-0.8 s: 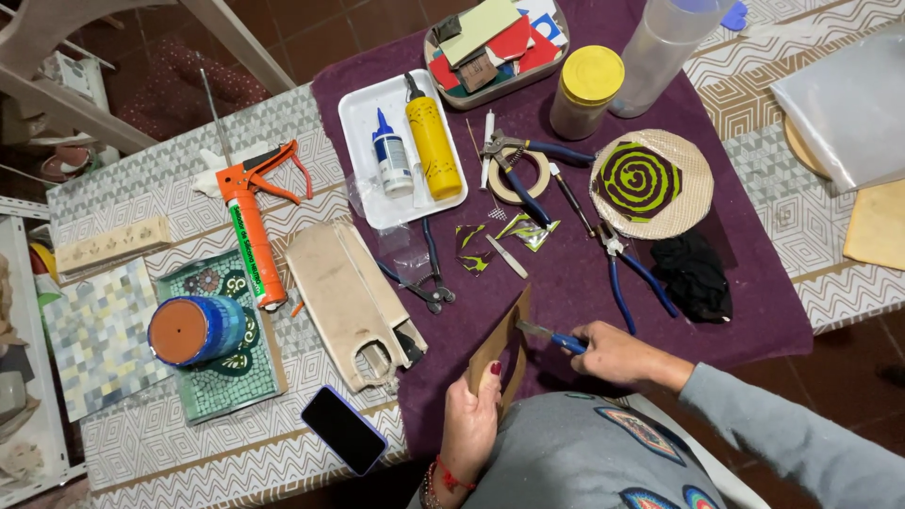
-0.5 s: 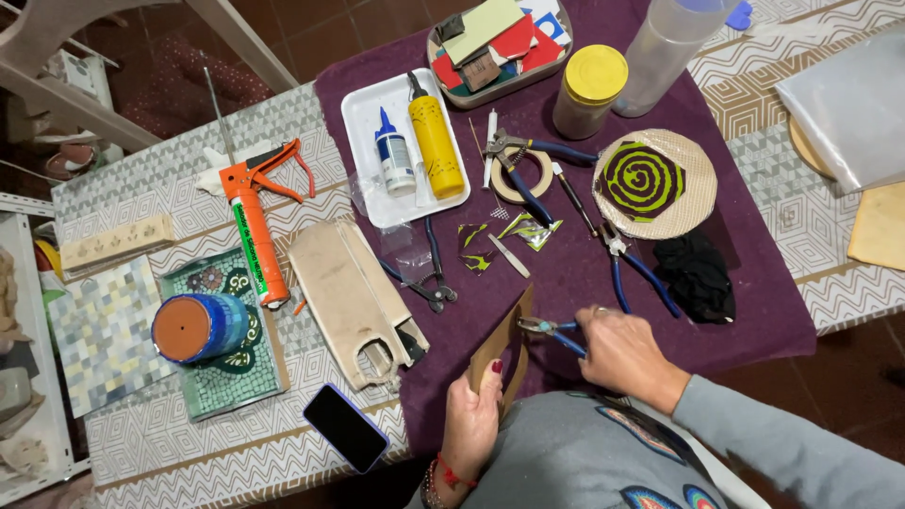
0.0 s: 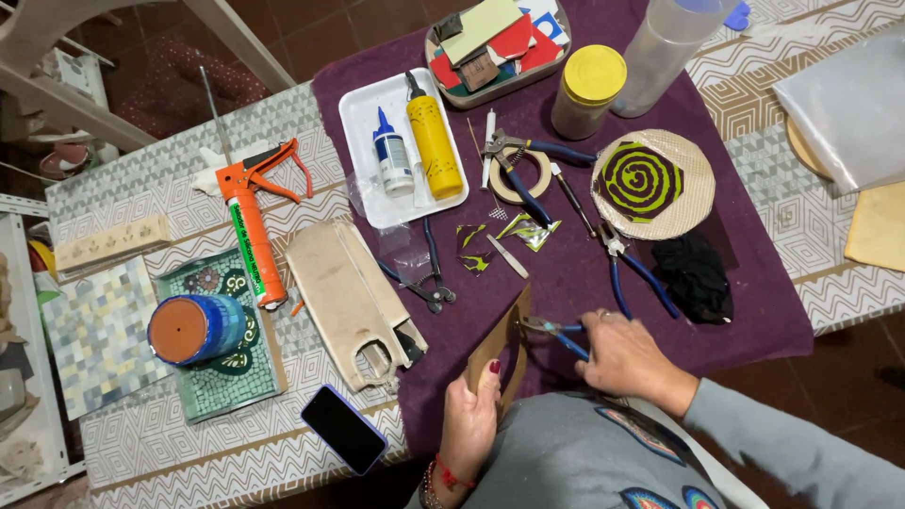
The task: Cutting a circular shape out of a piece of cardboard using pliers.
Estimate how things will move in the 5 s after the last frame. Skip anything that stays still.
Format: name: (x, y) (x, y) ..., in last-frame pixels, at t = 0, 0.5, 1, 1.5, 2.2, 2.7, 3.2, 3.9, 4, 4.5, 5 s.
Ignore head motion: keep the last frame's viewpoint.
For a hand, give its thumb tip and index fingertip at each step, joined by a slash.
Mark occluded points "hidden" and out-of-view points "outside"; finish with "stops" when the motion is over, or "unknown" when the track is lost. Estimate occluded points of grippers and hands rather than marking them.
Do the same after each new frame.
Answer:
right hand: (589, 362)/(592, 337) (585, 367)/(580, 371) (583, 373)/(588, 377) (576, 369)/(573, 380) (590, 360)/(594, 341) (587, 364)/(582, 371) (587, 324)/(580, 298) (584, 366)/(574, 372) (584, 366)/(584, 374) (588, 321)/(582, 293) (588, 371)/(579, 360)

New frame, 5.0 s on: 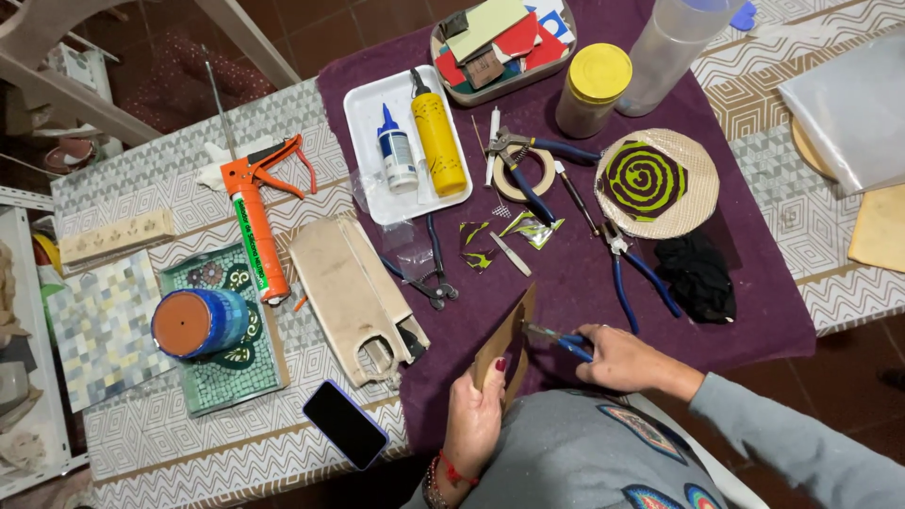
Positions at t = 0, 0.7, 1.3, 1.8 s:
right hand: (589, 371)/(580, 359) (591, 358)/(588, 344) (586, 356)/(578, 292) (580, 366)/(577, 322)

